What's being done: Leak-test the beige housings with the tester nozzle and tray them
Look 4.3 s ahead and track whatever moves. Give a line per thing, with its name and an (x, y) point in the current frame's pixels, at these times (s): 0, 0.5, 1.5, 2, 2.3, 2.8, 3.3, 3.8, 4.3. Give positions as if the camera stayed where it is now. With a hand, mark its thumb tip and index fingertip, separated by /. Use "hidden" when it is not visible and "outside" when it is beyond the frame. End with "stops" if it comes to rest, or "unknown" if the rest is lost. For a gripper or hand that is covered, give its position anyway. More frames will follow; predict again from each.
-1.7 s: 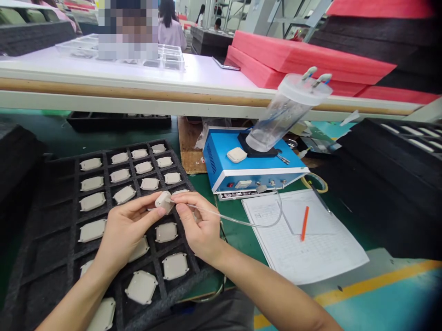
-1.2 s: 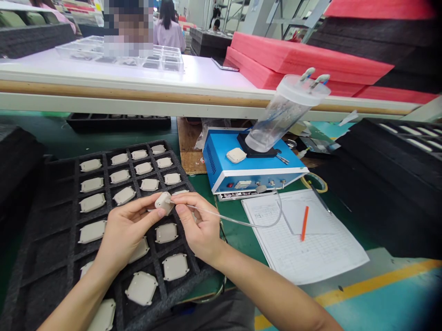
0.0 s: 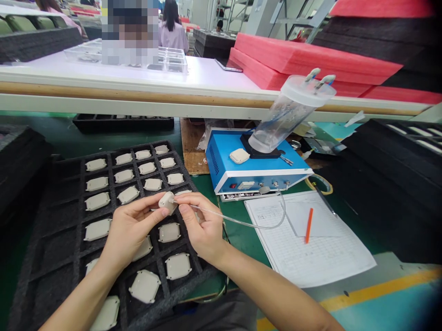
beige watch housing: (168, 202) (168, 203) hidden hidden outside (140, 221) (157, 209) stops
tester nozzle with clear tube: (181, 203) (181, 204) (186, 216) (180, 223) (180, 220) (184, 215) (177, 209) stops
left hand: (173, 209)/(168, 193) (173, 210)/(170, 195) outside unknown
right hand: (184, 206)/(175, 204) (184, 206)/(175, 205) (184, 215)/(181, 212) (177, 223)/(178, 217) (178, 221)/(178, 215) (187, 214)/(179, 214) (184, 212)/(176, 209) stops

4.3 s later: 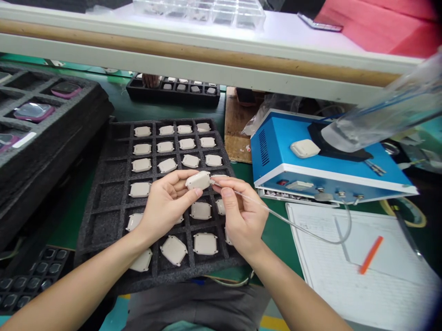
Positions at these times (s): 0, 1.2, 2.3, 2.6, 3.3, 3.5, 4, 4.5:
beige watch housing: (198, 181) (198, 183) (197, 178) (198, 179) (195, 176) (196, 190) (172, 207) (130, 201)
tester nozzle with clear tube: (218, 184) (218, 185) (221, 181) (221, 182) (213, 183) (216, 193) (193, 205) (200, 196)
left hand: (209, 191)/(200, 175) (209, 192)/(200, 176) (209, 189)/(196, 170) (211, 189)/(197, 171) (206, 182)/(196, 170) (211, 196)/(202, 183) (182, 217)/(176, 204) (143, 208)/(135, 198)
right hand: (225, 190)/(217, 185) (226, 190)/(217, 186) (225, 184)/(215, 180) (224, 185)/(215, 181) (205, 189)/(202, 182) (205, 195)/(198, 195) (186, 211)/(182, 208) (192, 198)/(193, 202)

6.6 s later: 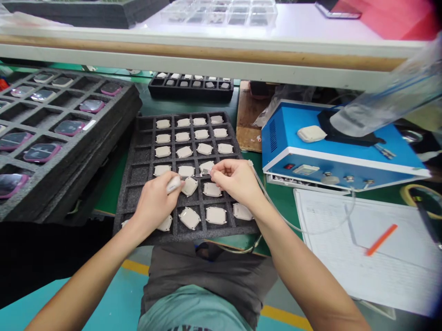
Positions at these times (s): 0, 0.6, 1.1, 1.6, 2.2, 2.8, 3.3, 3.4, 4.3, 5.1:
beige watch housing: (174, 184) (186, 184) (186, 182) (177, 188) (191, 184) (192, 184) (202, 186) (203, 185) (203, 187) (202, 183)
tester nozzle with clear tube: (215, 171) (201, 185) (203, 183) (196, 187) (315, 270) (229, 205) (219, 187) (219, 186) (219, 187) (218, 183)
left hand: (183, 184)/(181, 184) (184, 170)/(185, 178) (188, 173)/(191, 179) (178, 176)/(177, 186) (203, 186)/(195, 182) (195, 189)/(190, 176) (204, 193)/(200, 179) (205, 193)/(201, 179) (204, 193)/(201, 179) (204, 188)/(198, 179)
right hand: (211, 175)/(211, 177) (198, 187)/(197, 191) (192, 186)/(195, 184) (188, 187)/(194, 184) (306, 262)/(306, 253) (232, 208)/(230, 208) (234, 189)/(227, 186) (232, 189)/(226, 185) (232, 188)/(226, 185) (232, 183)/(224, 181)

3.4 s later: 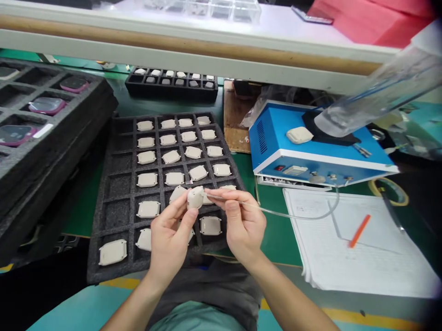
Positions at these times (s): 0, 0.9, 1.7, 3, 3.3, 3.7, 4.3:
beige watch housing: (195, 197) (196, 198) (194, 193) (202, 198) (191, 207) (187, 206) (184, 208)
tester nozzle with clear tube: (213, 196) (213, 196) (212, 193) (215, 185) stops
orange stick tool: (360, 231) (360, 231) (360, 231) (357, 224) (399, 227) (315, 210) (247, 202)
left hand: (198, 206)/(193, 189) (198, 206)/(192, 189) (197, 200)/(189, 189) (200, 199)/(208, 189) (186, 204)/(199, 195) (179, 201)/(196, 194) (177, 198)/(198, 203)
right hand: (229, 200)/(222, 197) (229, 199)/(222, 196) (229, 194)/(220, 193) (350, 227)/(362, 246) (388, 230)/(391, 238) (280, 215)/(278, 210) (218, 207)/(217, 205)

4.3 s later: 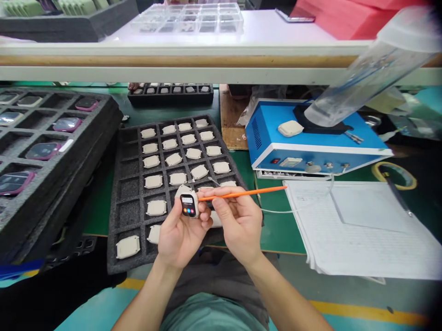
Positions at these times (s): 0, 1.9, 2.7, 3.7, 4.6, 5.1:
beige watch housing: (180, 193) (180, 193) (180, 193) (170, 197) (178, 201) (179, 202)
tester nozzle with clear tube: (213, 181) hidden (218, 188) (195, 178) (198, 196) (221, 175)
orange stick tool: (242, 193) hidden (340, 194) stops

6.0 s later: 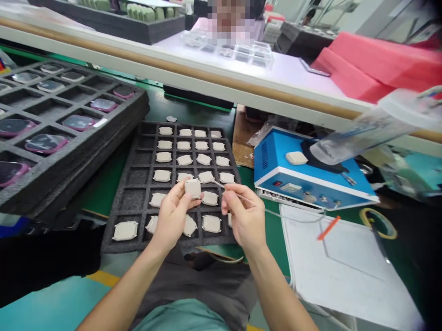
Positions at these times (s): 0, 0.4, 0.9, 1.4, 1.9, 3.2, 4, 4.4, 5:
beige watch housing: (193, 188) (202, 190) (203, 190) (203, 190) (203, 191) (205, 186) stops
tester nozzle with clear tube: (220, 185) (216, 190) (215, 193) (215, 193) (216, 192) (218, 187) stops
left hand: (194, 190)/(191, 179) (204, 197)/(200, 185) (205, 198)/(202, 185) (205, 198)/(202, 185) (205, 198)/(203, 185) (206, 193)/(197, 183) stops
right hand: (225, 192)/(224, 189) (224, 191)/(218, 190) (220, 193)/(215, 191) (221, 194)/(215, 191) (220, 193)/(215, 190) (224, 185)/(215, 185) stops

